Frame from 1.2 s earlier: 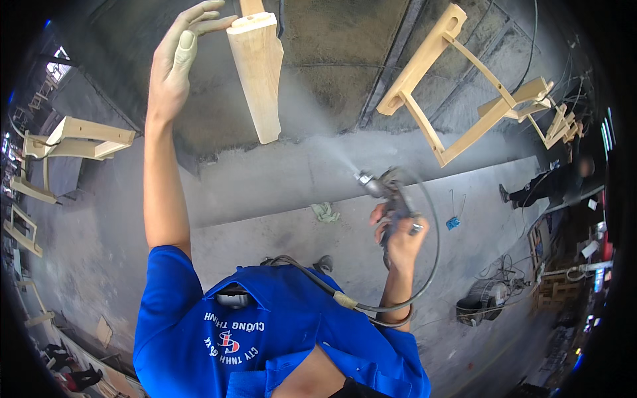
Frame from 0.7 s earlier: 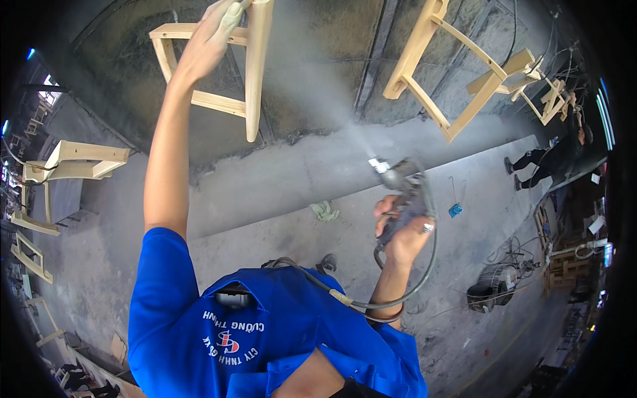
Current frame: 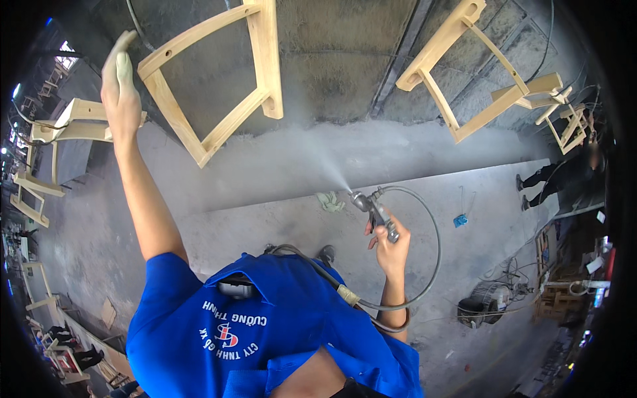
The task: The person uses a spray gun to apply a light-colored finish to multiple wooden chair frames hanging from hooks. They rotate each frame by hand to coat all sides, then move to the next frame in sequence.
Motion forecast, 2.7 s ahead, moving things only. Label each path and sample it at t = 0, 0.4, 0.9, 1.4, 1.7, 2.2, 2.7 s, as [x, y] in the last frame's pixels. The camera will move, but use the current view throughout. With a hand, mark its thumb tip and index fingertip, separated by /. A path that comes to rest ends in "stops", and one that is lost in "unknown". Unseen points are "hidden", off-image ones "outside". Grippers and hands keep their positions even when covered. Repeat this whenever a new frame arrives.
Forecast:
metal spray gun with hose: [374, 211] [399, 243] [365, 215] [317, 203] [287, 211] [245, 222] [215, 230]
light wooden chair frame: [216, 80] [255, 85] [232, 66] [140, 111] [140, 111] [140, 111] hidden
left hand: [126, 51]/[135, 31] [145, 72]/[171, 43] [223, 75]/[205, 37] [202, 212]/[204, 208] [138, 299]/[146, 299] unknown
right hand: [375, 224]/[375, 206] [431, 278]/[393, 231] [373, 213]/[365, 218] [314, 202]/[318, 209] [281, 212]/[289, 218] [240, 233]/[248, 237] [210, 237]/[217, 239]

